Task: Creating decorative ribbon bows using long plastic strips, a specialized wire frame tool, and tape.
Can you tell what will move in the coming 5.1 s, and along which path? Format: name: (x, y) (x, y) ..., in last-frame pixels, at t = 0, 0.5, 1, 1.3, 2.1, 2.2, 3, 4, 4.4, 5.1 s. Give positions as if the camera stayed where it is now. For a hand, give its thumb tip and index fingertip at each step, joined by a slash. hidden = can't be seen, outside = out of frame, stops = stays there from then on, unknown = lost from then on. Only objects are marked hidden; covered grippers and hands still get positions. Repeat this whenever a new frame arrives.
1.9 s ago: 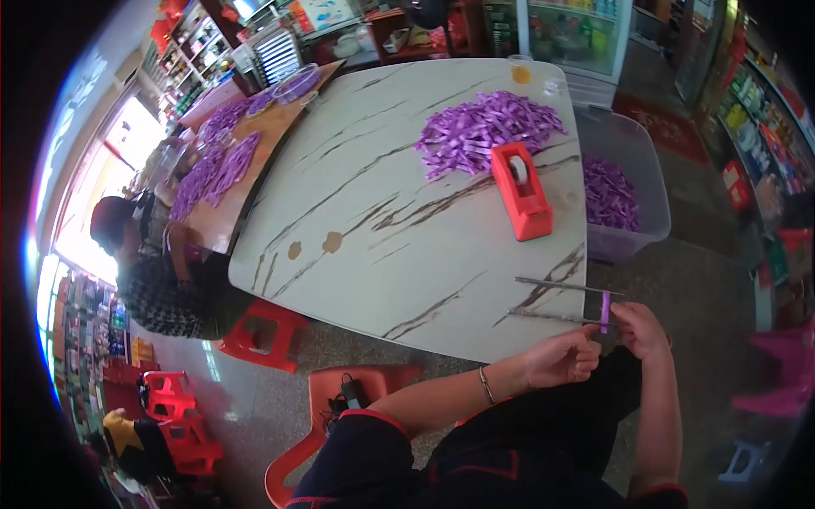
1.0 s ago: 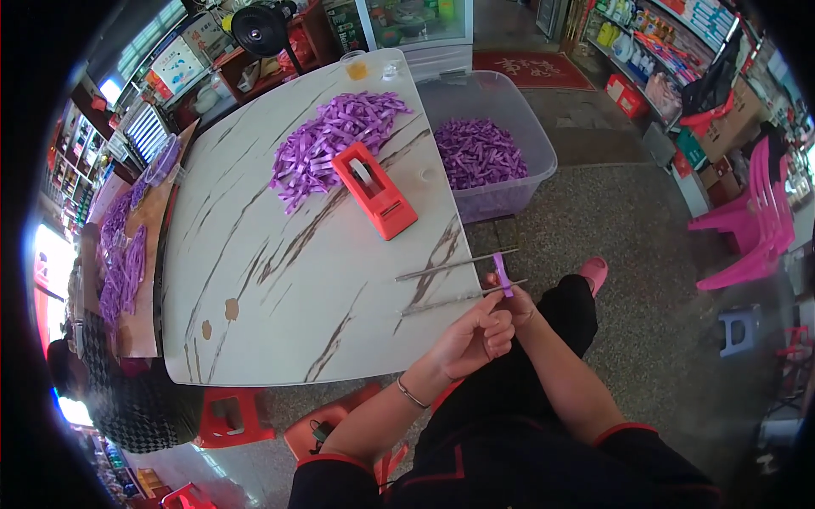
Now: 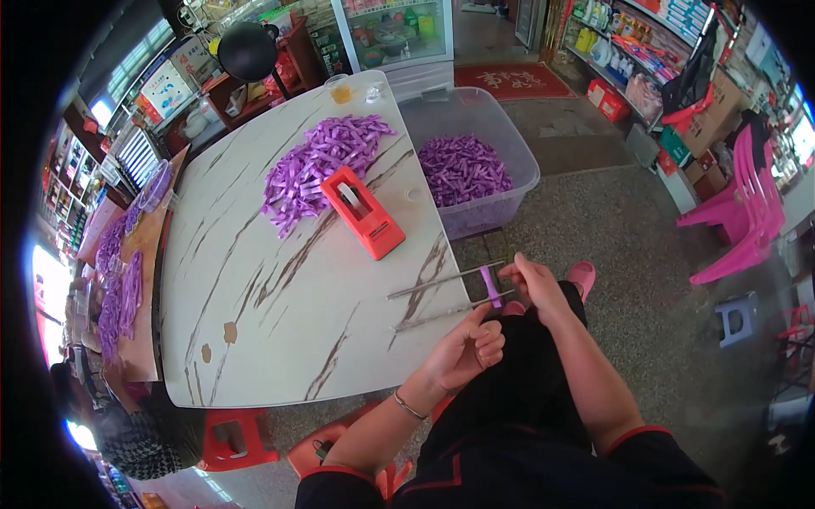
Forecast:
folded purple ribbon: (490, 286) (489, 287) (486, 287) (491, 285) (574, 242) (514, 182) hidden hidden hidden hidden
left hand: (488, 327)/(500, 301) (486, 330)/(499, 304) (495, 340)/(510, 315) outside (212, 271)/(201, 269) (252, 263)/(254, 263) outside (278, 199)/(244, 188) (145, 282)/(152, 273) (172, 294)/(162, 295)
right hand: (513, 255)/(502, 277) (490, 282)/(488, 289) (491, 265)/(472, 275) (484, 264)/(480, 279) (564, 232)/(562, 240) (503, 188)/(506, 195) (443, 282)/(434, 272) (422, 357)/(425, 348) (422, 357)/(425, 352) (428, 346)/(427, 346)

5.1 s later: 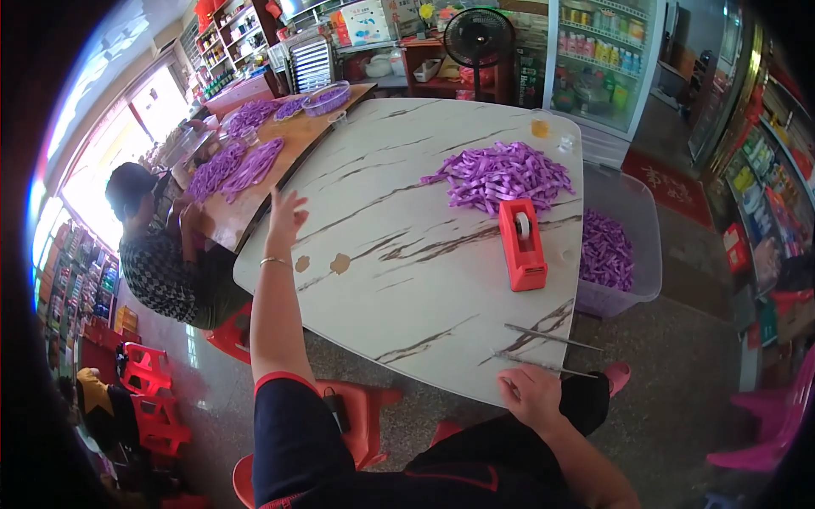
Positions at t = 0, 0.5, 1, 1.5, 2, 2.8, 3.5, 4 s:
left hand: (304, 196)/(291, 190) (284, 204)/(259, 202) (331, 214)/(338, 208) (459, 333)/(458, 296) (457, 332)/(455, 296) (454, 334)/(453, 300) (518, 399)/(537, 371) (533, 480)/(538, 478)
right hand: (507, 381)/(508, 380) (508, 378)/(509, 376) (508, 378)/(510, 376) (509, 378)/(510, 377) (507, 379)/(508, 377) (503, 382)/(505, 380) (563, 365)/(564, 356) (578, 280)/(568, 289)

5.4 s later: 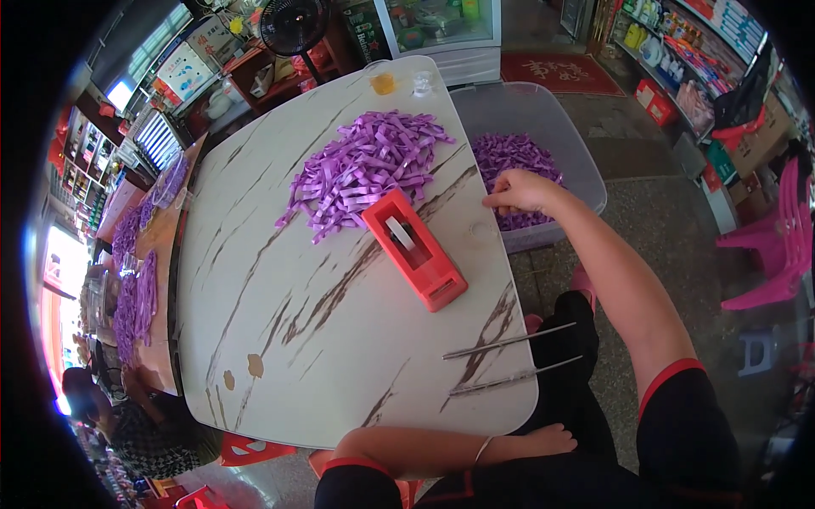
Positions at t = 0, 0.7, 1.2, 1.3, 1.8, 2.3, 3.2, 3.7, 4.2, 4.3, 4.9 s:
left hand: (562, 452)/(561, 449) (564, 455)/(560, 450) (570, 453)/(570, 447) (582, 455)/(581, 449) (610, 418)/(622, 419) (617, 394)/(624, 408) (623, 393)/(624, 412) (627, 379)/(630, 394) (212, 248)/(206, 221) (169, 284)/(157, 277) (183, 342)/(175, 322)
right hand: (483, 203)/(494, 204) (484, 205)/(495, 213) (477, 165)/(488, 168) (466, 125)/(481, 137) (424, 70)/(437, 77) (424, 94)/(440, 89) (429, 85)/(445, 83) (532, 74)/(527, 75) (714, 330)/(715, 317) (702, 347)/(703, 338) (650, 380)/(649, 374)

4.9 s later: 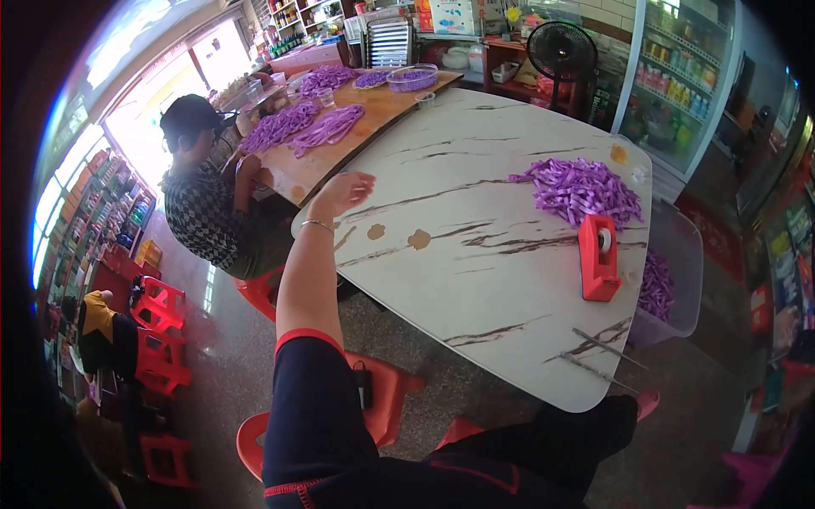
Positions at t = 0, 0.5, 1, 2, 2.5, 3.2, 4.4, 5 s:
bunch of loose purple ribbons: (326, 129) (326, 129) (326, 129) (475, 284) (503, 290) (510, 283) (525, 273) (525, 273)
left hand: (360, 177)/(361, 161) (363, 186)/(371, 180) (386, 185)/(394, 173) (487, 267)/(485, 233) (518, 275)/(511, 236) (502, 316)/(510, 264) (691, 380)/(691, 379) (695, 417)/(682, 432)
right hand: (612, 505)/(614, 501) (601, 476)/(595, 477) (589, 475)/(579, 451) (585, 479)/(583, 460) (522, 377)/(520, 364) (583, 287)/(587, 281) (701, 392)/(699, 382) (699, 435)/(698, 428)

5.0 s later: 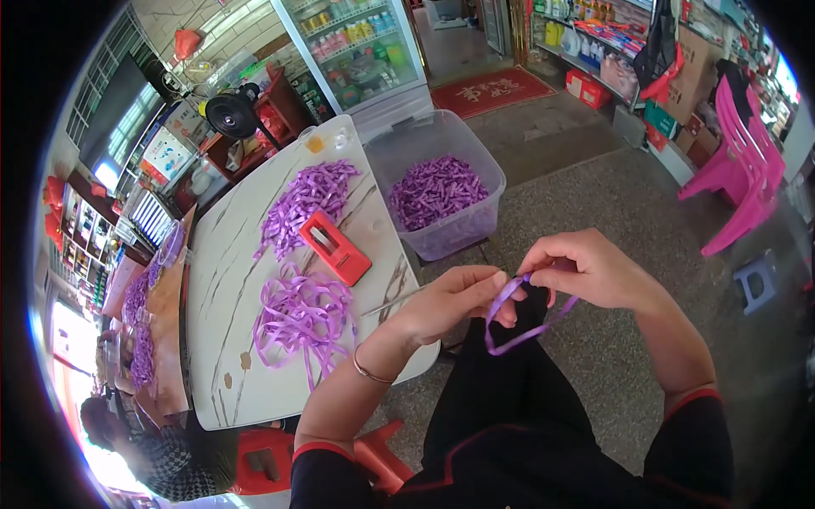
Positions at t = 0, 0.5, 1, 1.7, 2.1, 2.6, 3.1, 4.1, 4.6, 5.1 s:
long purple ribbon loop: (512, 318) (520, 292) (474, 302) (485, 355) (440, 374) (455, 361) (458, 358) (455, 295) (454, 302) (467, 350)
left hand: (503, 280)/(518, 298) (515, 256)/(521, 259) (427, 210)/(441, 225) (424, 350)/(427, 362) (441, 347)/(441, 361) (451, 342)/(451, 355) (454, 342)/(453, 352) (434, 278)/(434, 274) (444, 284)/(435, 283) (440, 279)/(433, 280)
right hand: (538, 283)/(530, 278) (539, 270)/(531, 264) (501, 396)/(499, 389) (565, 327)/(557, 308) (472, 350)/(459, 338) (471, 353)/(475, 356) (478, 343)/(479, 357) (461, 291)/(458, 300) (464, 315)/(459, 320) (497, 423)/(497, 421)

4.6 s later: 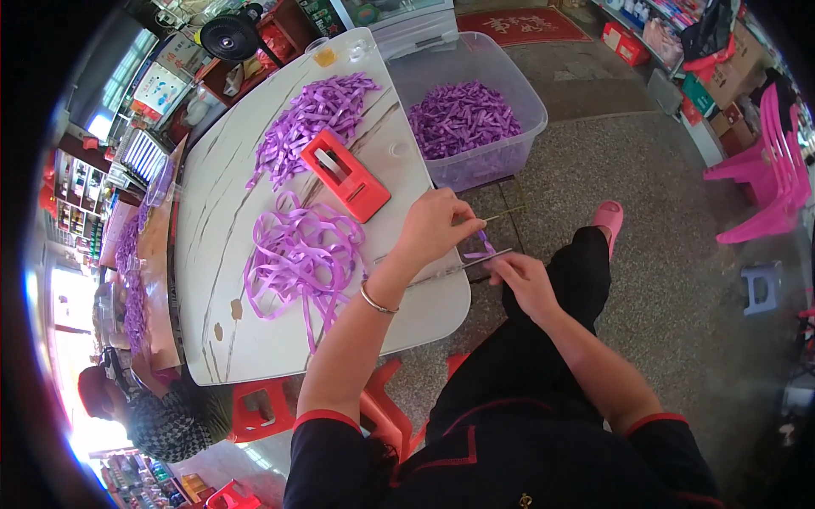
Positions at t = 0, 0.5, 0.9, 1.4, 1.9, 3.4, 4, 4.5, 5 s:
long purple ribbon loop: (485, 248) (498, 309) (505, 325) (509, 325) (514, 330) (458, 184) (486, 252) (495, 286) (478, 233)
left hand: (476, 226)/(465, 223) (471, 219)/(461, 218) (469, 216)/(457, 215) (472, 218)/(463, 215) (470, 215)/(461, 215) (452, 214)/(444, 221) (469, 227)/(466, 225) (470, 226)/(469, 226) (460, 211)/(458, 212)
right hand: (496, 264)/(488, 269) (522, 396)/(522, 393) (527, 426)/(530, 420) (532, 422)/(535, 416) (543, 430)/(539, 422) (439, 111)/(426, 114) (498, 268)/(494, 277) (522, 348)/(507, 341) (467, 195)/(459, 202)

